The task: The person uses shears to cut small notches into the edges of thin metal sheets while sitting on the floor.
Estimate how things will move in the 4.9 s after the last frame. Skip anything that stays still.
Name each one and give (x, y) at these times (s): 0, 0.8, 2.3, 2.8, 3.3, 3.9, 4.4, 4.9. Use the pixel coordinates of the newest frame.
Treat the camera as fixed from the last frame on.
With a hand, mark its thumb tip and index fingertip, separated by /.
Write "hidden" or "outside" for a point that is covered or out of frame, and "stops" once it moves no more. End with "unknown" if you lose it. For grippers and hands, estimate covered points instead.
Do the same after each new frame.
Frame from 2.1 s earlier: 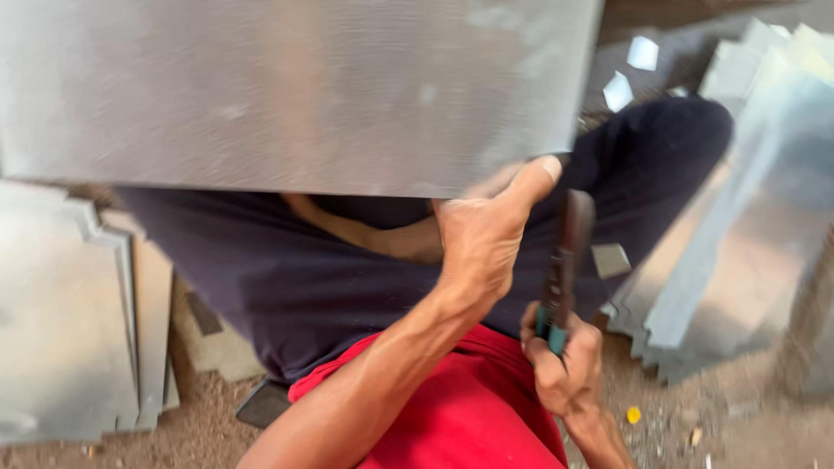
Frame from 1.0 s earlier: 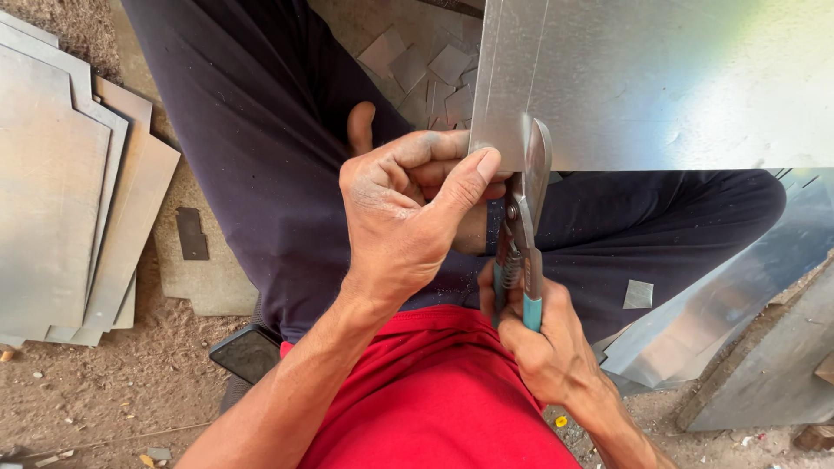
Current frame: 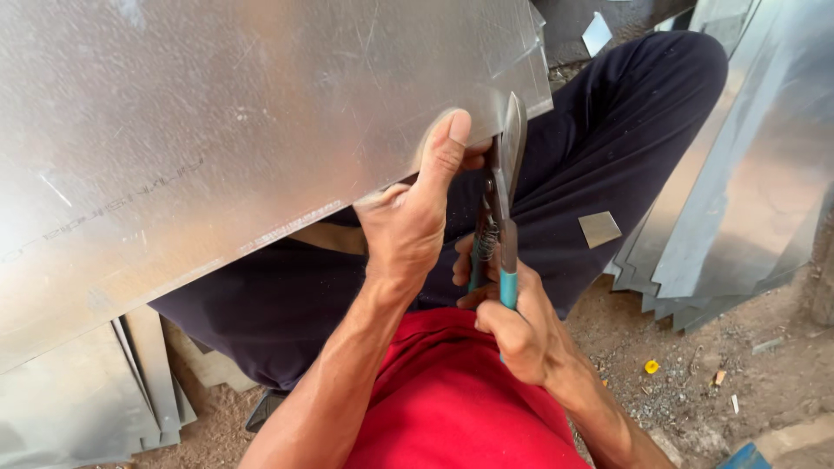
teal-handled metal shears: (499, 208) (524, 192) (349, 221) (403, 235) (499, 221) (501, 207) (514, 223) (381, 218)
plain shiny metal sheet: (241, 130) (228, 134) (180, 108) (252, 77) (238, 99) (239, 112) (203, 130) (298, 48)
left hand: (461, 134)/(463, 115) (445, 117)/(451, 100) (186, 231)/(195, 207) (153, 155)/(209, 159) (464, 152)/(464, 141) (436, 154)/(429, 138) (227, 218)/(222, 192) (220, 185)/(227, 166)
right hand: (489, 311)/(462, 254) (541, 264)/(534, 253) (391, 312)/(368, 291) (451, 312)/(424, 284) (482, 317)/(462, 255) (513, 274)/(501, 267) (522, 295)/(512, 285) (414, 328)/(381, 275)

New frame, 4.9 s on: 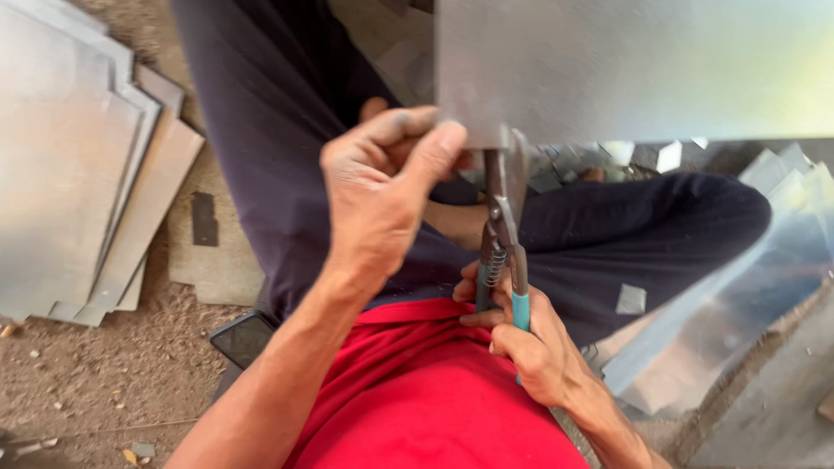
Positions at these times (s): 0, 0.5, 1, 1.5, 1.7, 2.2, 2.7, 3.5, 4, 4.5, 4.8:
teal-handled metal shears: (506, 228) (501, 213) (542, 263) (587, 246) (594, 247) (559, 252) (584, 258) (218, 279) (372, 237) (481, 218) (447, 223)
plain shiny metal sheet: (639, 68) (597, 72) (627, 86) (443, 62) (450, 75) (433, 35) outside outside outside stops
left hand: (454, 133)/(455, 119) (457, 139)/(457, 119) (511, 70)/(515, 71) (611, 182)/(605, 168) (616, 185)/(612, 173) (585, 160)/(564, 140) (479, 143)/(468, 143) outside outside (289, 14)/(296, 3) (314, 99)/(328, 68)
right hand: (503, 339)/(471, 278) (489, 305)/(477, 289) (553, 355)/(521, 315) (558, 325)/(541, 268) (567, 321)/(551, 279) (573, 312)/(576, 296) (557, 332)/(541, 307) (269, 337)/(258, 333) (400, 308)/(384, 298) (464, 302)/(451, 290) (444, 333)/(412, 275)

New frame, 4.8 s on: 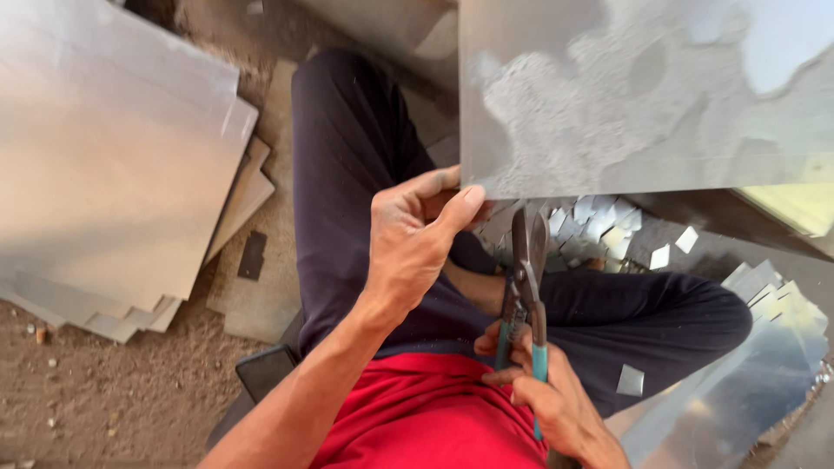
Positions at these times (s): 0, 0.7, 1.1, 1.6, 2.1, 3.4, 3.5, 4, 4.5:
teal-handled metal shears: (526, 293) (514, 266) (522, 287) (611, 352) (620, 341) (559, 293) (559, 291) (557, 306) (613, 346)
metal sheet with white blotches: (645, 94) (595, 127) (623, 136) (543, 164) (572, 177) (685, 187) (681, 185) (688, 215) (559, 165)
left hand: (477, 191)/(484, 170) (477, 200)/(482, 183) (493, 102)/(496, 147) (655, 286)/(650, 276) (658, 296)/(655, 286) (551, 230)/(553, 221) (548, 227)/(550, 220) (591, 146)/(557, 193) (666, 271)/(658, 260)
right hand: (518, 387)/(486, 331) (508, 340)/(493, 321) (532, 358)/(514, 335) (572, 413)/(559, 356) (582, 394)/(571, 379) (545, 381)/(523, 322) (548, 379)/(527, 329) (548, 381)/(537, 376) (579, 403)/(563, 350)

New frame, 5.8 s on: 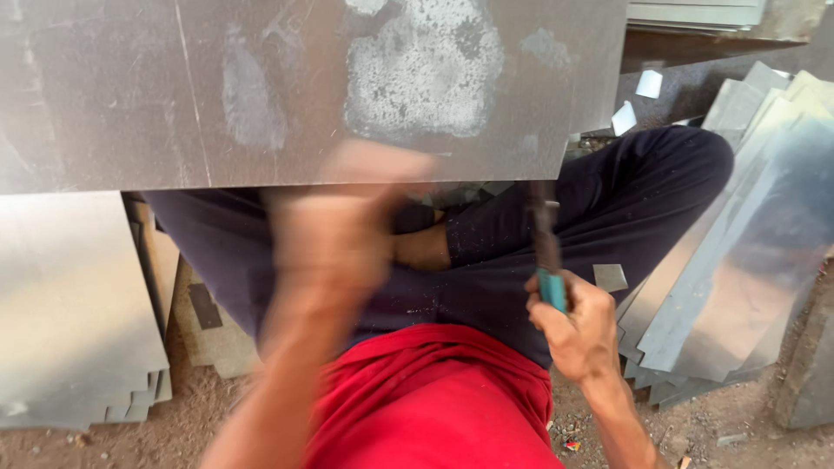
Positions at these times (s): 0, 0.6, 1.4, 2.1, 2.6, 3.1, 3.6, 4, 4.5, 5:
teal-handled metal shears: (547, 248) (440, 244) (418, 221) (543, 246) (540, 238) (544, 242) (528, 252) (448, 222) (450, 215) (468, 238)
metal sheet with white blotches: (313, 89) (391, 51) (358, 79) (355, 98) (375, 112) (328, 101) (306, 87) (440, 54) (419, 64) (436, 65)
left hand: (403, 189)/(394, 181) (301, 182)/(311, 165) (282, 169)/(294, 167) (526, 163)/(523, 156) (533, 170)/(529, 156) (555, 147)/(540, 143) (294, 147)/(293, 136) (356, 160)/(358, 148) (354, 165)/(355, 158) (307, 76)/(334, 127)
right hand: (543, 310)/(537, 301) (461, 344)/(432, 305) (436, 303)/(428, 302) (516, 335)/(494, 280) (515, 325)/(497, 290) (543, 304)/(534, 295) (519, 315)/(508, 313) (459, 323)/(431, 270) (461, 302)/(443, 275) (489, 309)/(466, 285)

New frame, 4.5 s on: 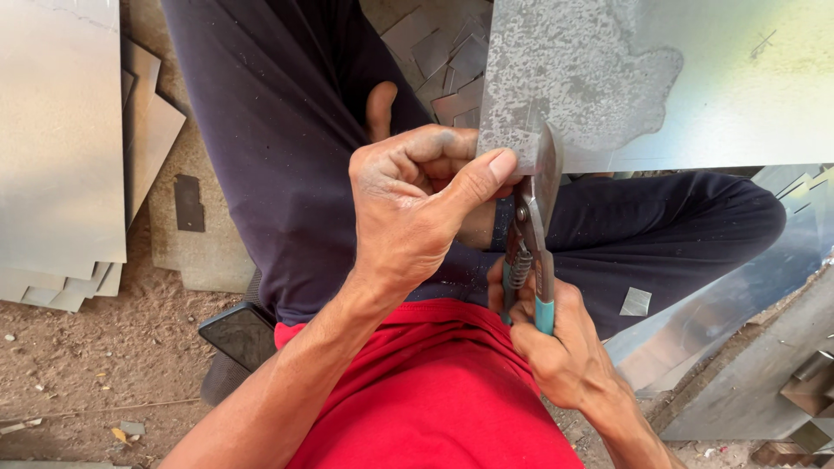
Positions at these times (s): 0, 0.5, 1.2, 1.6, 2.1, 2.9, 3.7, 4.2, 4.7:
teal-handled metal shears: (532, 228) (536, 255) (625, 263) (613, 257) (601, 286) (227, 279) (380, 219) (328, 252) (353, 257)
metal sheet with white blotches: (658, 81) (692, 95) (541, 61) (538, 70) (470, 7) outside outside outside outside
left hand: (503, 160)/(500, 151) (511, 37)/(493, 106) (667, 206)/(658, 190) (673, 208)/(664, 191) (668, 213)/(627, 153) outside (44, 157)/outside (68, 143)/(26, 85) outside
right hand: (525, 324)/(502, 286) (545, 335)/(516, 300) (586, 339)/(573, 276) (571, 309)/(559, 302) (563, 347)/(547, 333) (295, 364)/(277, 352) (401, 292)/(378, 277) (368, 327)/(347, 314) (384, 327)/(371, 312)

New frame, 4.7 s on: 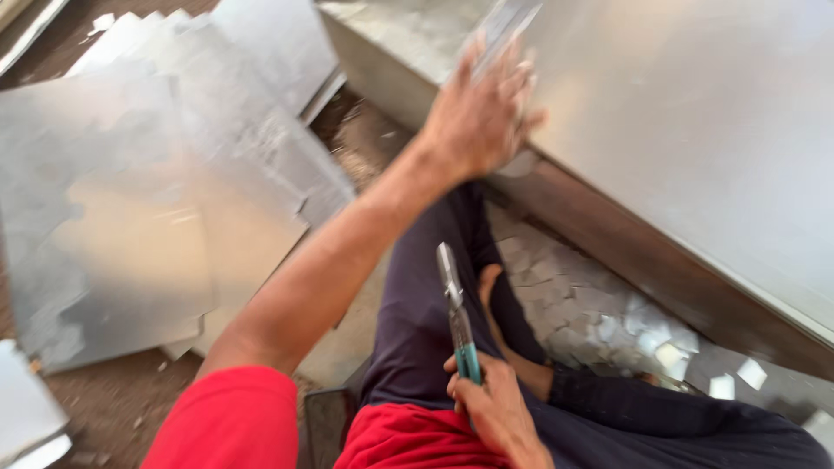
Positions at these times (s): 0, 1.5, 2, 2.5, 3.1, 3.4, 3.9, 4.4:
teal-handled metal shears: (457, 323) (565, 330) (580, 378) (621, 410) (611, 413) (631, 429) (563, 379) (546, 327)
scratched shiny metal sheet: (697, 130) (636, 213) (631, 220) (565, 228) (582, 217) (526, 204) (658, 240) (629, 239)
left hand: (540, 115)/(528, 66) (534, 245)/(537, 241) (551, 209)/(545, 252) (651, 339)/(647, 335) (644, 320)/(641, 316) (675, 338)/(663, 335) (525, 249)/(527, 245) (530, 253)/(532, 248)
right hand: (458, 382)/(449, 372) (551, 394)/(538, 374) (580, 462)/(548, 406) (572, 457)/(572, 412) outside/(593, 463) outside/(583, 464) (540, 446)/(525, 417) (516, 401)/(512, 358)

